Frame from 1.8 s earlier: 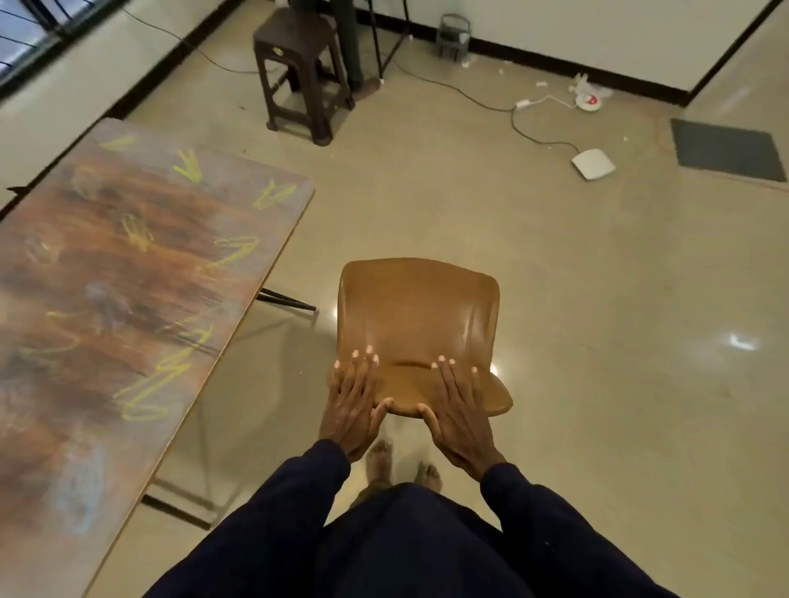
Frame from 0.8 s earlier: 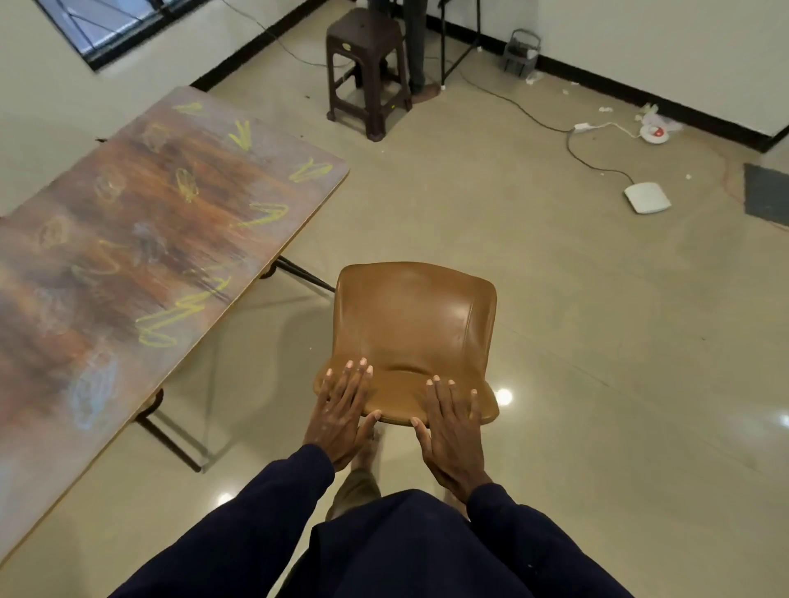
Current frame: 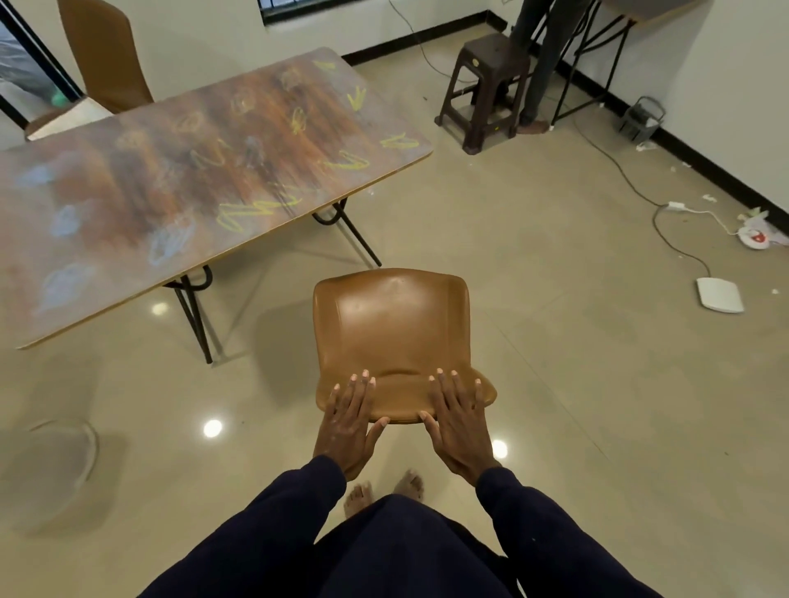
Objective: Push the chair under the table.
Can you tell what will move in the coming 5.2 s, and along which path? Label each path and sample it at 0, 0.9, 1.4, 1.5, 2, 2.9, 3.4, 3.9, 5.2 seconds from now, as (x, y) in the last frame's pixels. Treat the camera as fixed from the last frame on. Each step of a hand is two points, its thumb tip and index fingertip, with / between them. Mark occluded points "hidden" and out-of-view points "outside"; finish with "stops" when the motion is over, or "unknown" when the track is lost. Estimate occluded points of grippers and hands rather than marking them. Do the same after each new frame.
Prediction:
plain brown chair: (396, 346) (382, 367) (375, 360) (373, 358) (347, 341) (323, 313) (321, 323) (328, 332) (328, 317)
left hand: (382, 413)/(368, 386) (422, 445)/(385, 421) (417, 433)/(380, 415) (413, 427)/(377, 411) (377, 392)/(344, 377) (317, 354)/(294, 341) (334, 365)/(306, 352) (340, 389)/(314, 366) (335, 361)/(317, 332)
right hand: (424, 406)/(434, 384) (453, 430)/(443, 393) (451, 423)/(435, 389) (447, 415)/(431, 384) (411, 385)/(395, 351) (353, 351)/(347, 321) (372, 360)/(357, 330) (382, 395)/(371, 355) (364, 363)/(369, 321)

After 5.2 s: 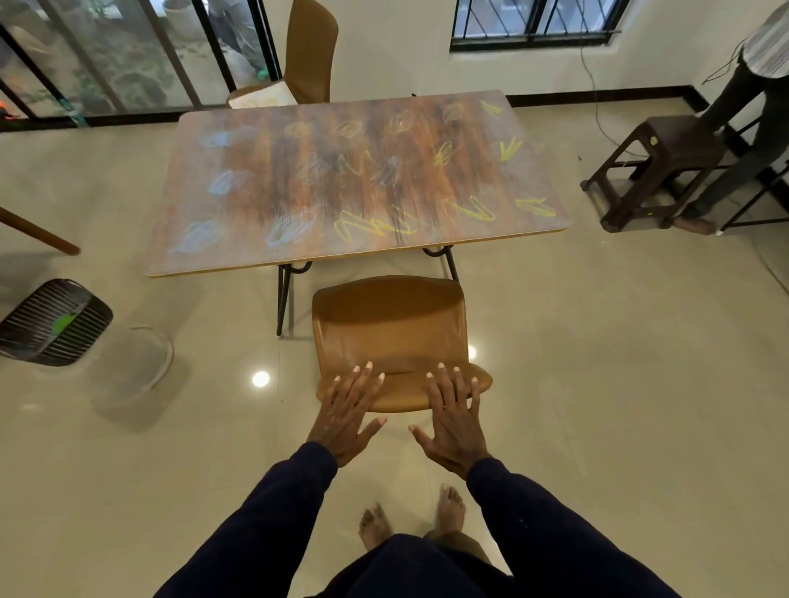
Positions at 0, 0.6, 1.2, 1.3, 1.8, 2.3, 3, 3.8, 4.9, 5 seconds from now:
left hand: (380, 413)/(375, 375) (398, 413)/(385, 377) (534, 328)/(510, 307) (562, 310)/(538, 285) (582, 229)/(558, 217) (589, 150)/(566, 145) (580, 70)/(562, 79) (479, 10)/(466, 19) outside outside/(341, 3)
right hand: (407, 429)/(430, 385) (418, 420)/(428, 380) (562, 338)/(560, 315) (590, 315)/(582, 296) (615, 225)/(607, 206) (605, 145)/(593, 131) (582, 69)/(569, 71) (486, 8)/(476, 12) outside outside

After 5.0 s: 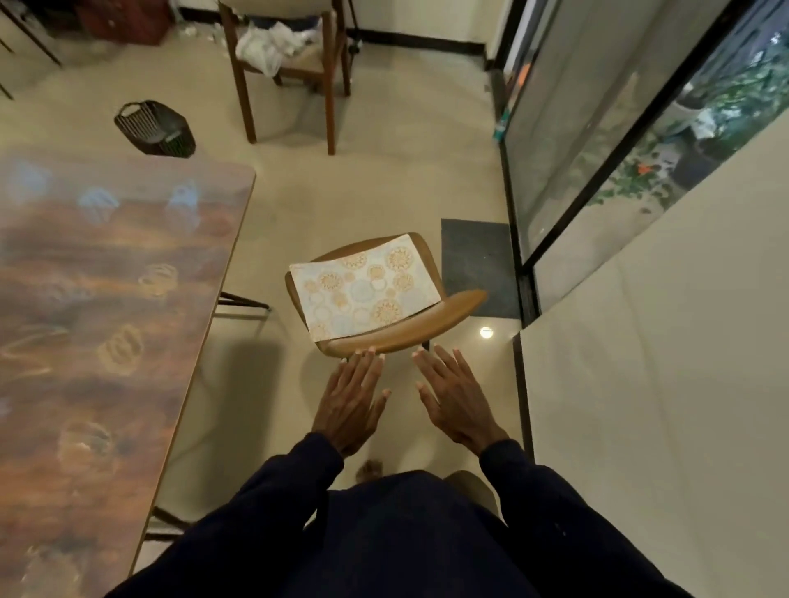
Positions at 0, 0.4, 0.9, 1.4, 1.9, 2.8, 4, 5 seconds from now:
brown chair with patterned mat: (376, 298) (386, 298) (393, 299) (403, 332) (410, 339) (364, 342) (298, 367) (324, 383)
left hand: (383, 392)/(374, 360) (399, 347)/(376, 335) (425, 354)/(394, 335) (463, 381)/(437, 386) (485, 378)/(455, 387) (454, 328)/(432, 344) (367, 387)/(337, 388) (400, 409)/(372, 415)
right hand: (421, 385)/(419, 355) (433, 340)/(428, 320) (454, 350)/(434, 322) (498, 364)/(469, 341) (512, 365)/(477, 344) (456, 301)/(415, 300) (388, 358)/(347, 341) (426, 369)/(384, 354)

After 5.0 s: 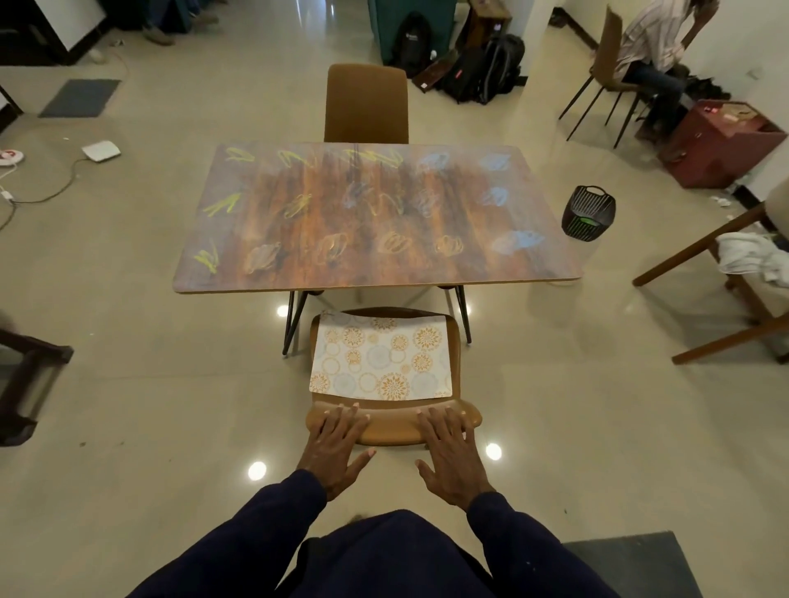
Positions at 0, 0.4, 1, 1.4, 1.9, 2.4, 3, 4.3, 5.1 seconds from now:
brown chair with patterned mat: (387, 377) (389, 380) (391, 380) (394, 381) (396, 388) (401, 387) (438, 388) (403, 384) (405, 403)
left hand: (368, 449)/(362, 424) (372, 455)/(365, 426) (381, 455)/(373, 425) (398, 448)/(382, 421) (388, 472)/(383, 440) (398, 470)/(388, 435) (461, 451)/(441, 423) (400, 464)/(383, 430) (400, 482)/(387, 452)
right hand: (416, 479)/(424, 428) (414, 476)/(425, 433) (417, 463)/(422, 427) (445, 495)/(437, 427) (427, 511)/(435, 444) (433, 509)/(435, 440) (496, 447)/(487, 405) (426, 462)/(422, 431) (424, 490)/(422, 450)

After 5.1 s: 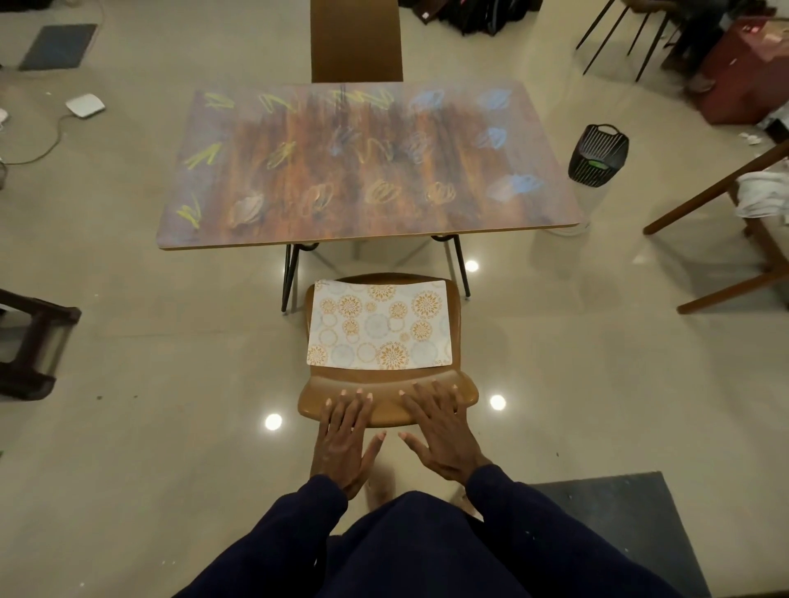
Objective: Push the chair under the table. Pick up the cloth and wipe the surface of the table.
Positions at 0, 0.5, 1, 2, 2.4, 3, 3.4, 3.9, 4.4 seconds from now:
brown chair with patterned mat: (385, 351) (558, 181) stops
green cloth: (597, 164) (597, 164) (597, 164) (597, 164) (597, 164) (597, 164) (583, 166) (598, 141) (614, 94)
left hand: (378, 425)/(367, 398) (420, 385)/(407, 359) (589, 312)/(574, 289) (655, 137)/(639, 142) (649, 92)/(631, 104) (601, 110)/(593, 115) (588, 134)/(581, 137) (596, 129)/(587, 131) (613, 91)/(597, 105)
right hand: (402, 432)/(403, 396) (463, 384)/(461, 350) (632, 309)/(618, 288) (686, 150)/(679, 142) (668, 110)/(660, 101) (622, 130)/(615, 126) (597, 171)/(591, 164) (609, 141)/(604, 139) (621, 94)/(615, 92)

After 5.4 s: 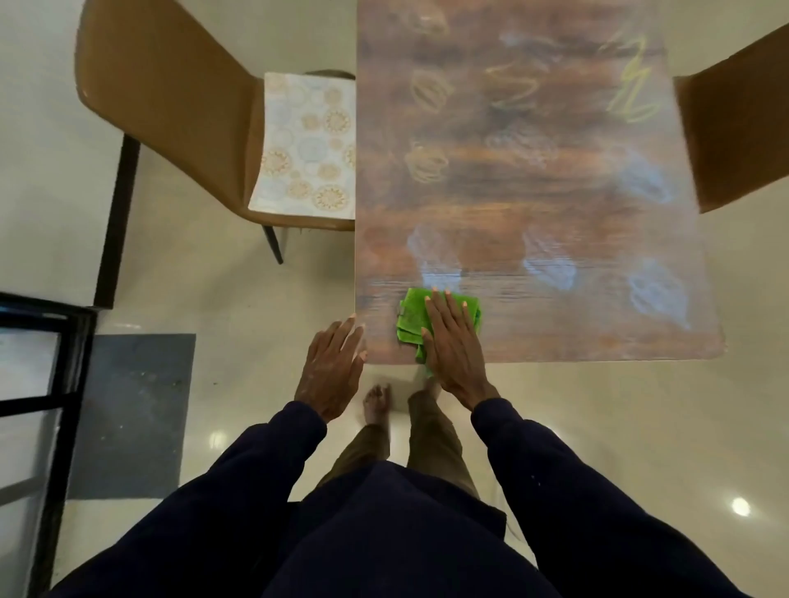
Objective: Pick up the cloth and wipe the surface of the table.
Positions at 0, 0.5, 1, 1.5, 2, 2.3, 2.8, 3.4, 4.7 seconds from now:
green cloth: (436, 321) (386, 309) (405, 288) (416, 285) (431, 289) (406, 335) (380, 331) (386, 333) (446, 332)
left hand: (355, 354)/(355, 332) (338, 340)/(332, 319) (336, 346)/(332, 326) (339, 346)/(332, 325) (349, 341)/(342, 319) (347, 337)/(341, 315) (339, 342)/(329, 319) (341, 334)/(332, 312) (362, 309)/(356, 285)
right hand: (425, 328)/(431, 299) (365, 316)/(366, 282) (378, 297)/(381, 267) (396, 275)/(400, 245) (406, 283)/(409, 252) (397, 354)/(379, 325) (369, 337)/(360, 307) (376, 338)/(366, 308) (433, 343)/(424, 312)

